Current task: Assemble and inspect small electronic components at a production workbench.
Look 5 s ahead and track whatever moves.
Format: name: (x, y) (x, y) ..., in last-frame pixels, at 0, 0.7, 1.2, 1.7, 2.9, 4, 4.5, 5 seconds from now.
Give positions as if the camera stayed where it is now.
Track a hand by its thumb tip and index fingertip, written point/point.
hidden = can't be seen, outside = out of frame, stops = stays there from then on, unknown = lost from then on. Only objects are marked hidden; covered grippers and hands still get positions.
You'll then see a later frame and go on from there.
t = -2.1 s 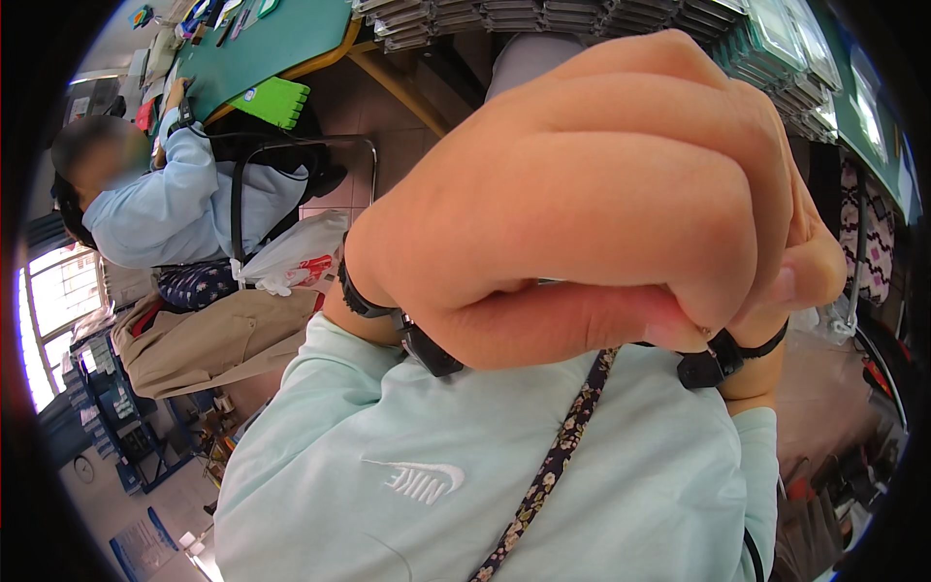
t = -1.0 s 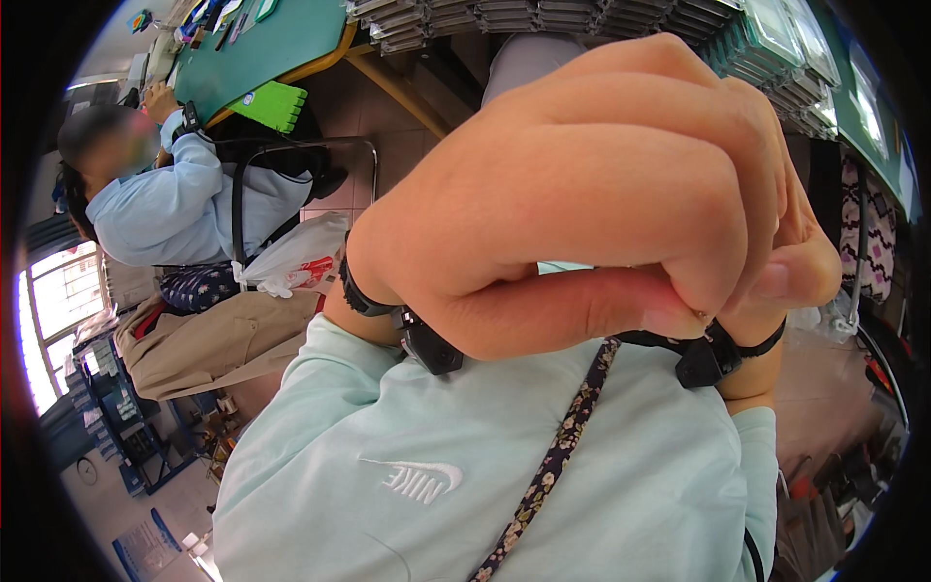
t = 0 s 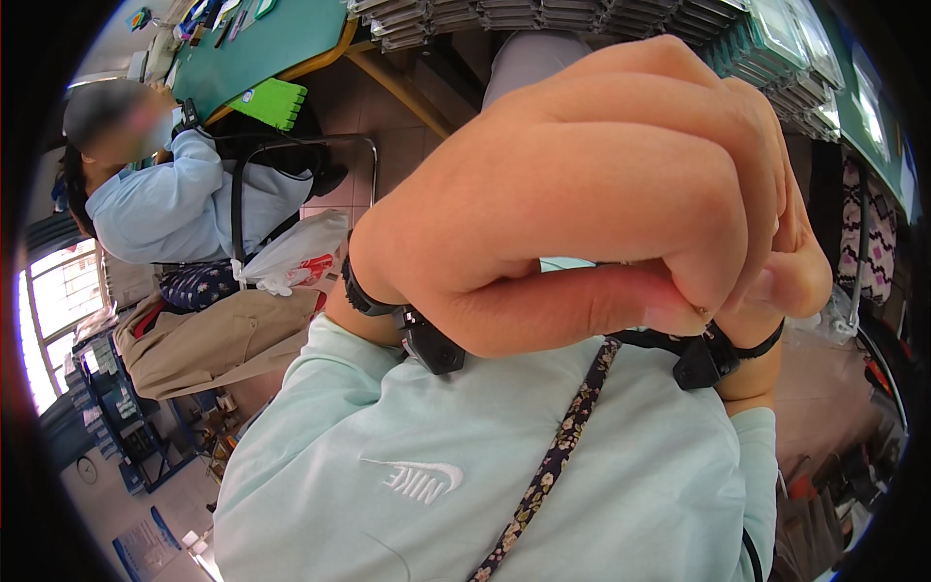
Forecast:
tiny metal component with wire leads: (701, 310) (695, 271) (648, 298) (629, 278) (632, 282) (642, 250) (771, 233) (778, 252)
left hand: (691, 307)/(670, 292) (650, 286)/(648, 277) (622, 317)/(631, 293) (617, 315)/(614, 276) (630, 297)/(626, 298) (627, 278)/(631, 282) (721, 253)/(736, 254) (738, 277)/(748, 276)
right hand: (745, 276)/(778, 184) (687, 352)/(772, 344) (767, 560)/(832, 547) outside (689, 572)/outside outside outside (733, 569)/outside

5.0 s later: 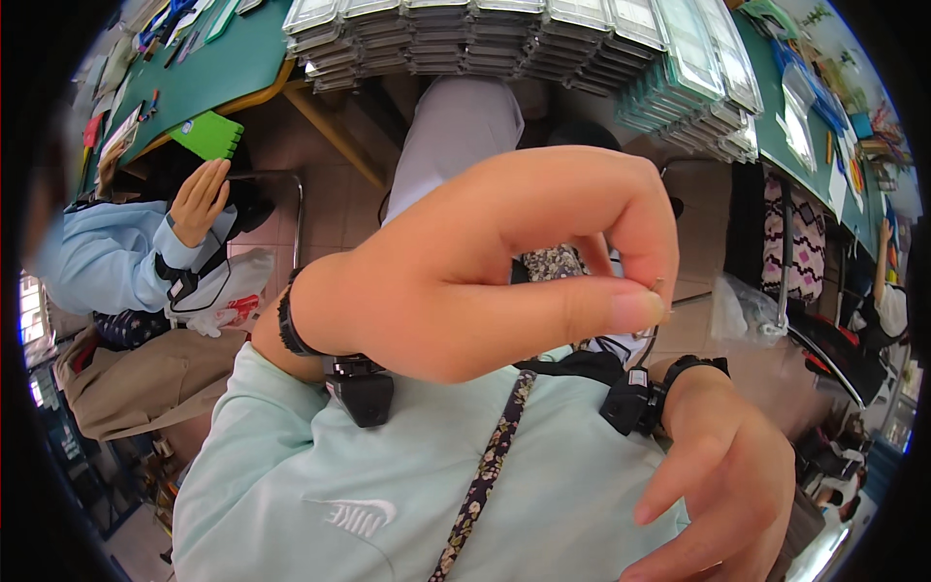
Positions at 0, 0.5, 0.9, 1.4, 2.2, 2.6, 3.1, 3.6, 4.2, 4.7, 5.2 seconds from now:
tiny metal component with wire leads: (663, 295) (603, 241) (571, 224) hidden hidden (563, 255) (561, 255) (560, 256) (562, 254) (575, 309) hidden
left hand: (622, 320)/(633, 318) (595, 256)/(585, 255) (565, 228)/(558, 229) unknown
right hand: (666, 567)/outside (774, 531)/(747, 548) (783, 459)/(837, 406) (775, 441)/(815, 409) unknown

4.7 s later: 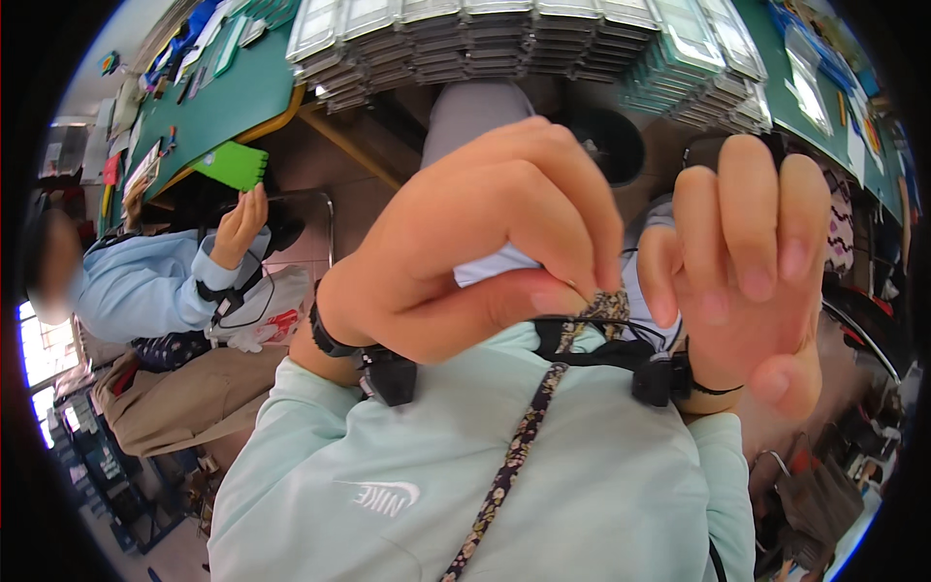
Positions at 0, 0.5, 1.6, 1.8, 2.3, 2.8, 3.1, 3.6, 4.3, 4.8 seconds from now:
tiny metal component with wire leads: (576, 292) hidden hidden hidden hidden hidden hidden (611, 353) (654, 352) hidden
left hand: (573, 312)/(567, 293) (589, 355)/(565, 368) (567, 393)/(544, 402) (574, 384)/(547, 402) (575, 382)/(536, 399) (565, 378)/(535, 392) (569, 363)/(548, 378) (544, 323)/(530, 330) (599, 329)/(585, 318) (577, 315)/(568, 312)
right hand: (748, 410)/(803, 267) (672, 354)/(685, 255) (627, 387)/(641, 293) (639, 383)/(657, 296) (635, 390)/(658, 302) (629, 386)/(654, 299) (674, 399)/(682, 291) (662, 363)/(759, 311) (640, 348)/(728, 359) (632, 346)/(737, 367)

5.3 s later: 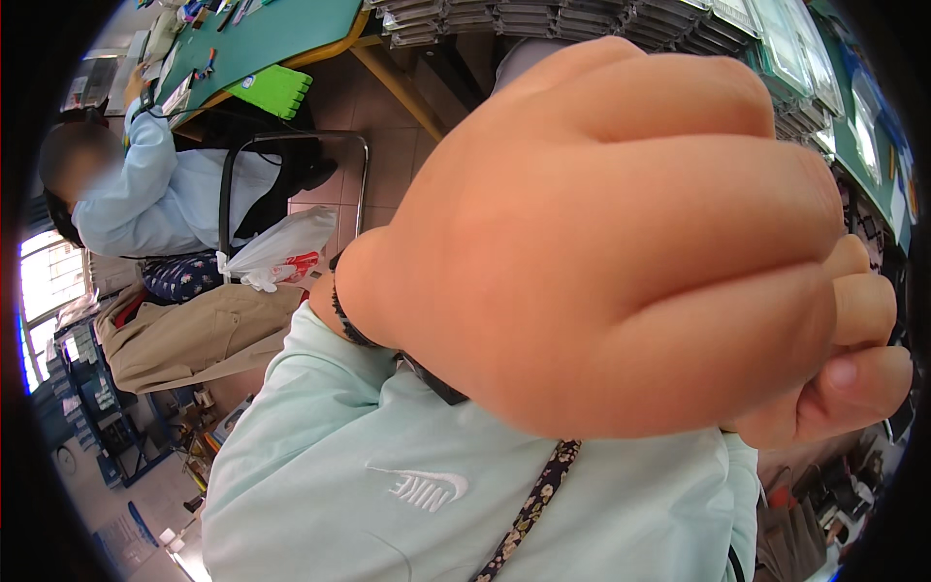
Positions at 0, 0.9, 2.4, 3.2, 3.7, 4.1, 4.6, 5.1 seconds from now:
tiny metal component with wire leads: hidden hidden hidden hidden (747, 214) (792, 249) (807, 254) (755, 195)
left hand: (700, 296)/(714, 291) (665, 325)/(688, 327) (682, 320)/(721, 320) (650, 310)/(698, 307) (672, 228)/(724, 199) (723, 262)/(750, 234) (795, 268)/(773, 241) (773, 209)/(721, 208)
right hand: (736, 335)/(854, 378) (742, 313)/(855, 339) (772, 358)/(840, 363) (760, 375)/(819, 368) unknown

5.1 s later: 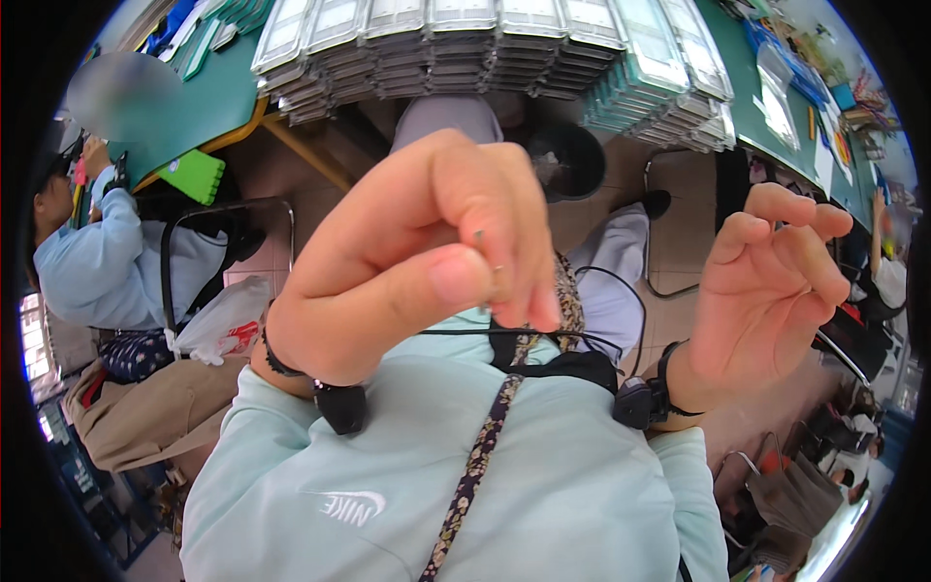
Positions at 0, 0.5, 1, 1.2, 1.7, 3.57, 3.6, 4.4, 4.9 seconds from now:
tiny metal component with wire leads: (489, 262) (508, 244) (508, 248) (504, 245) (532, 255) (513, 253) (513, 253) (513, 259) (527, 251)
left hand: (481, 280)/(472, 276) (506, 245)/(488, 256) (506, 249)/(495, 258) (496, 247)/(488, 256) (511, 252)/(515, 264) (506, 249)/(499, 262) (506, 249)/(499, 262) (504, 253)/(503, 264) (514, 238)/(512, 256)
right hand: (822, 330)/(833, 214) (861, 347)/(852, 268) (851, 357)/(832, 282) (846, 364)/(829, 275) (742, 457)/(832, 338) (736, 462)/(818, 369) (736, 462)/(818, 369) (734, 458)/(802, 366) (793, 424)/(828, 363)

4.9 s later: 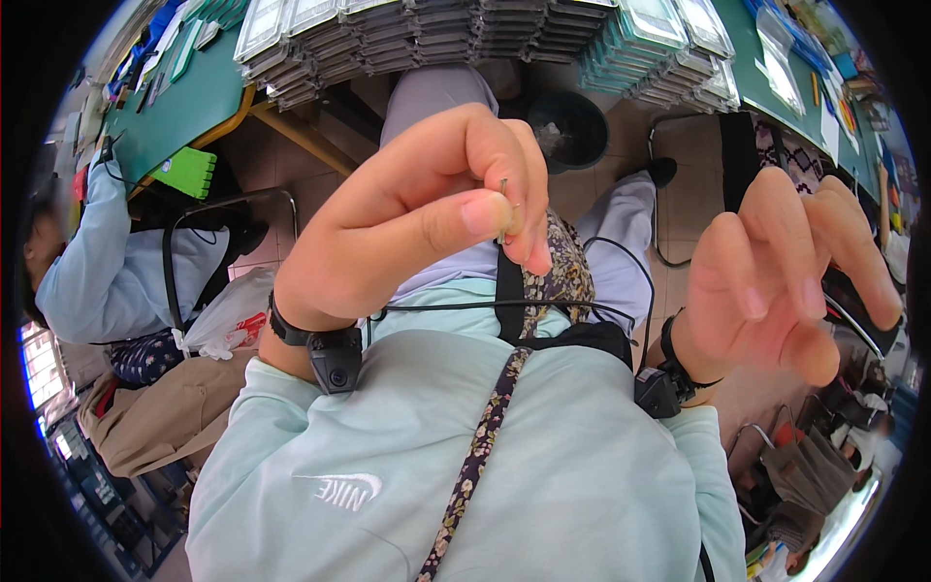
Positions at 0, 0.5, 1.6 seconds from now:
right hand: (818, 391)/(852, 323) (848, 298)/(836, 247) (836, 241)/(825, 244)

